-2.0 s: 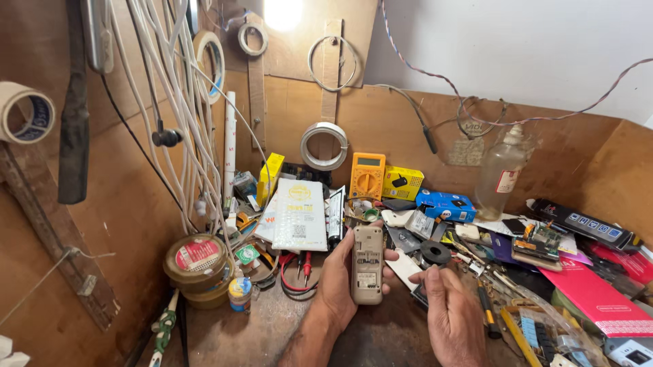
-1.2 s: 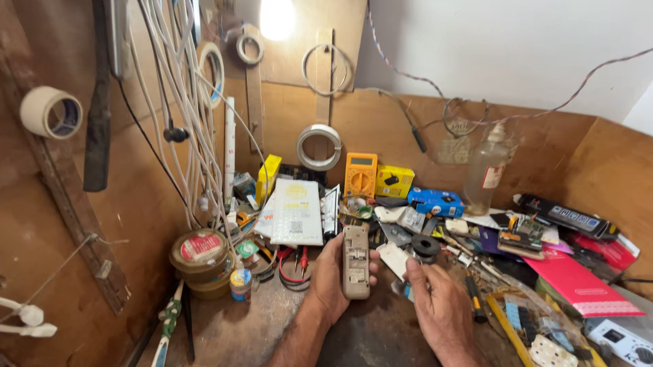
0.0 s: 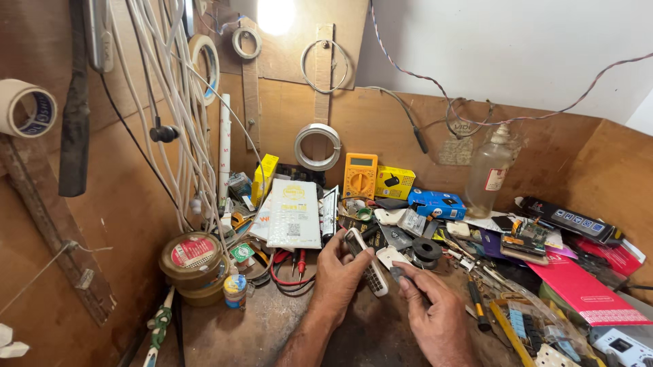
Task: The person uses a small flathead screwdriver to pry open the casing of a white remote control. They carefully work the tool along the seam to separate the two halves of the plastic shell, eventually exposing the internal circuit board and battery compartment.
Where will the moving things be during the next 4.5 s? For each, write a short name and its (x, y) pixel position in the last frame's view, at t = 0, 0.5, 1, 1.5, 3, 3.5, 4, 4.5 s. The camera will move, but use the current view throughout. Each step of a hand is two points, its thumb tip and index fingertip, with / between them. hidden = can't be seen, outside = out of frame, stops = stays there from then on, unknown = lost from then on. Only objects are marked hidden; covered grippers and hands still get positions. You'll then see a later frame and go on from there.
flat white and blue pry tool: (406, 280) (409, 288) (405, 289) (403, 287) (403, 274) (402, 273) (458, 265) (441, 284)
right hand: (402, 281)/(399, 263) (394, 285)/(396, 271) (393, 286)/(395, 270) (394, 282)/(395, 268) (390, 273)/(389, 270) (387, 272)/(386, 273) (438, 255)/(449, 256) (420, 281)/(433, 279)

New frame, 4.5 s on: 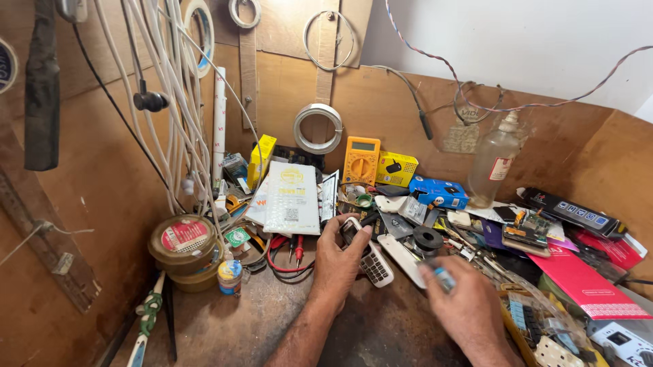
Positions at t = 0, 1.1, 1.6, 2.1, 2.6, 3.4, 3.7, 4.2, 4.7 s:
flat white and blue pry tool: (443, 277) (503, 264) (410, 268) (413, 276) (414, 277) (411, 266) (409, 280) (410, 267) (407, 265)
right hand: (421, 273)/(434, 271) (484, 257)/(505, 249) (399, 267)/(403, 251) (399, 270)/(401, 255) (395, 270)/(397, 255) (394, 266)/(391, 260) stops

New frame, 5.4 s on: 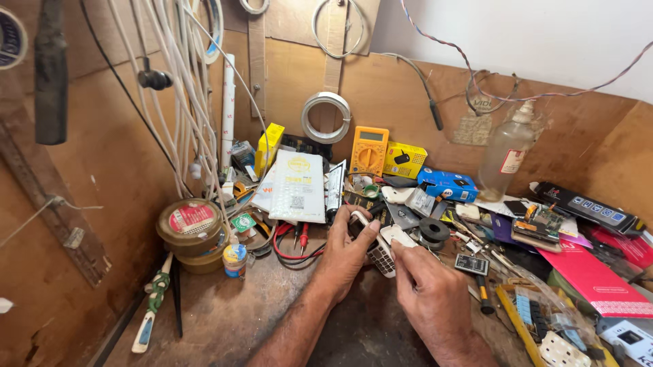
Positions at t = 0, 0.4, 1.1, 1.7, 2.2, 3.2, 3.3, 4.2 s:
flat white and blue pry tool: hidden hidden (436, 266) (421, 259) (412, 265) stops
left hand: (376, 225)/(369, 220) (377, 224)/(367, 217) (383, 234)/(357, 201) (377, 229)/(374, 203) (386, 238)/(385, 208) stops
right hand: (395, 260)/(396, 246) (393, 261)/(392, 246) (420, 248)/(423, 242) (412, 257)/(414, 249) (398, 262)/(410, 254) (393, 262)/(407, 255) (393, 263)/(407, 255) (395, 262)/(405, 260)

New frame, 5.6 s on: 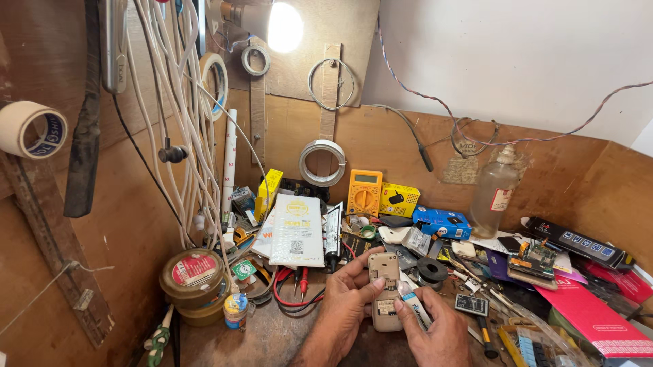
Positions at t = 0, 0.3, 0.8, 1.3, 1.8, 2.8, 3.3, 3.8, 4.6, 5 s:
white and beige keypad handset (remote or phone): (386, 292) (363, 279) (363, 282) (362, 281) (356, 273) (383, 301) (383, 306) (391, 321) (400, 327) (399, 321)
flat white and blue pry tool: (415, 307) (404, 292) (413, 330) (413, 330) (413, 330) (413, 330) hidden hidden hidden hidden
small yellow-green screwdriver: (470, 330) (470, 330) (470, 330) (437, 303) (429, 317) (409, 254) (397, 250) (408, 274) (419, 272) (412, 269)
left hand: (385, 282)/(383, 249) (352, 262)/(356, 252) (351, 257)/(367, 255) (350, 254)/(369, 258) (339, 248)/(362, 249) (392, 281)/(397, 263) (394, 285)/(399, 270) (393, 298)/(384, 287) (406, 314)/(390, 303) (401, 306)/(388, 281)
right hand: (396, 301)/(407, 297) (408, 296)/(409, 292) (463, 300)/(473, 305) (450, 325)/(464, 318) (451, 309)/(455, 302) (421, 246)/(427, 237) (387, 253)/(407, 219) (403, 260)/(428, 229) (407, 269)/(431, 239) (401, 269)/(425, 237)

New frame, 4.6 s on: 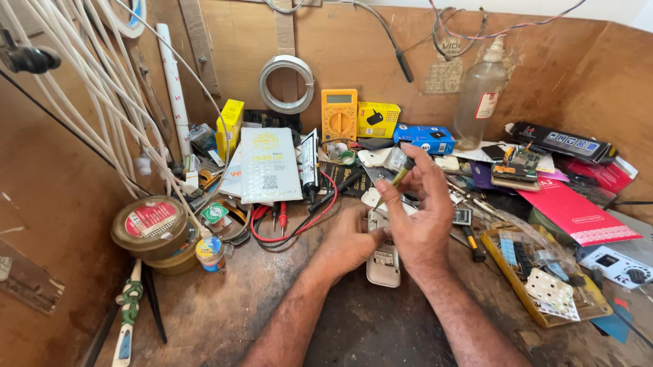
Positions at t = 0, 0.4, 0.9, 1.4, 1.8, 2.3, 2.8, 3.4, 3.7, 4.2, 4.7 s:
white and beige keypad handset (remote or phone): (383, 248) (381, 242) (381, 240) (379, 238) (381, 236) (365, 223) (367, 226) (367, 228) (366, 229) (365, 228) (367, 213)
small yellow-green screwdriver: (396, 180) (388, 178) (390, 177) (392, 173) (393, 172) (415, 170) (400, 170) (397, 174) (374, 185) (378, 181) (443, 219)
left hand: (388, 234)/(371, 226) (382, 226)/(368, 205) (379, 227)/(367, 207) (380, 223)/(372, 204) (381, 222)/(374, 204) (367, 208)/(363, 189) (372, 211)/(368, 191) (372, 213)/(368, 197) (372, 213)/(368, 196) (370, 214)/(366, 197) (367, 199)/(354, 182)
right hand: (384, 184)/(409, 146) (378, 185)/(402, 146) (377, 185)/(402, 142) (381, 181)/(413, 136) (382, 178)/(415, 136) (410, 170)/(441, 142) (392, 173)/(420, 141) (390, 178)/(421, 140) (368, 193)/(388, 151) (373, 190)/(395, 152) (438, 221)/(447, 204)

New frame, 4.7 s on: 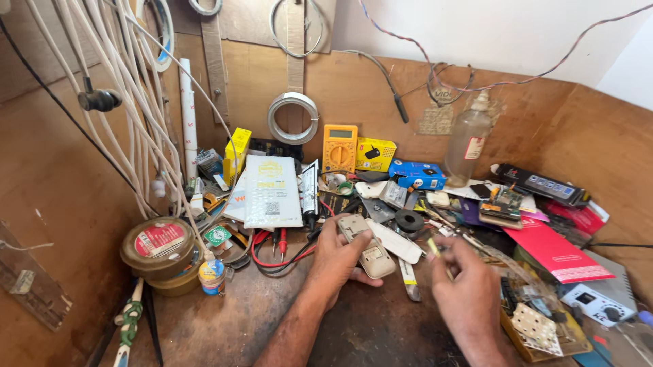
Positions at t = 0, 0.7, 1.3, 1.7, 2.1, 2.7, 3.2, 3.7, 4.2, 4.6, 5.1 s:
white and beige keypad handset (remote or phone): (366, 247) (361, 236) (363, 237) (367, 238) (371, 236) (376, 225) (395, 242) (353, 233) (359, 243) (357, 244) (361, 248)
flat white and blue pry tool: (409, 278) (409, 278) (418, 272) (426, 272) (446, 266) (404, 234) (398, 209) (404, 237) (394, 252) (386, 253) (381, 246)
small yellow-green screwdriver: (439, 257) hidden hidden hidden hidden (459, 280) stops
left hand: (367, 234)/(355, 216) (360, 235)/(341, 207) (375, 224)/(355, 209) (376, 233)/(355, 207) (380, 232)/(364, 225) (359, 218)/(365, 219) (393, 269)/(384, 225) (368, 233)/(335, 199) (353, 219)/(347, 216) (355, 220)/(350, 214) (353, 219)/(355, 211)
right hand: (434, 258)/(443, 242) (410, 267)/(430, 274) (413, 282)/(436, 286) (422, 285)/(442, 288) (457, 284)/(463, 277) (396, 235)/(398, 246) (402, 226)/(401, 229) (403, 239)/(399, 236) (379, 249)/(383, 230) (373, 250)/(377, 232) (374, 250)/(373, 237)

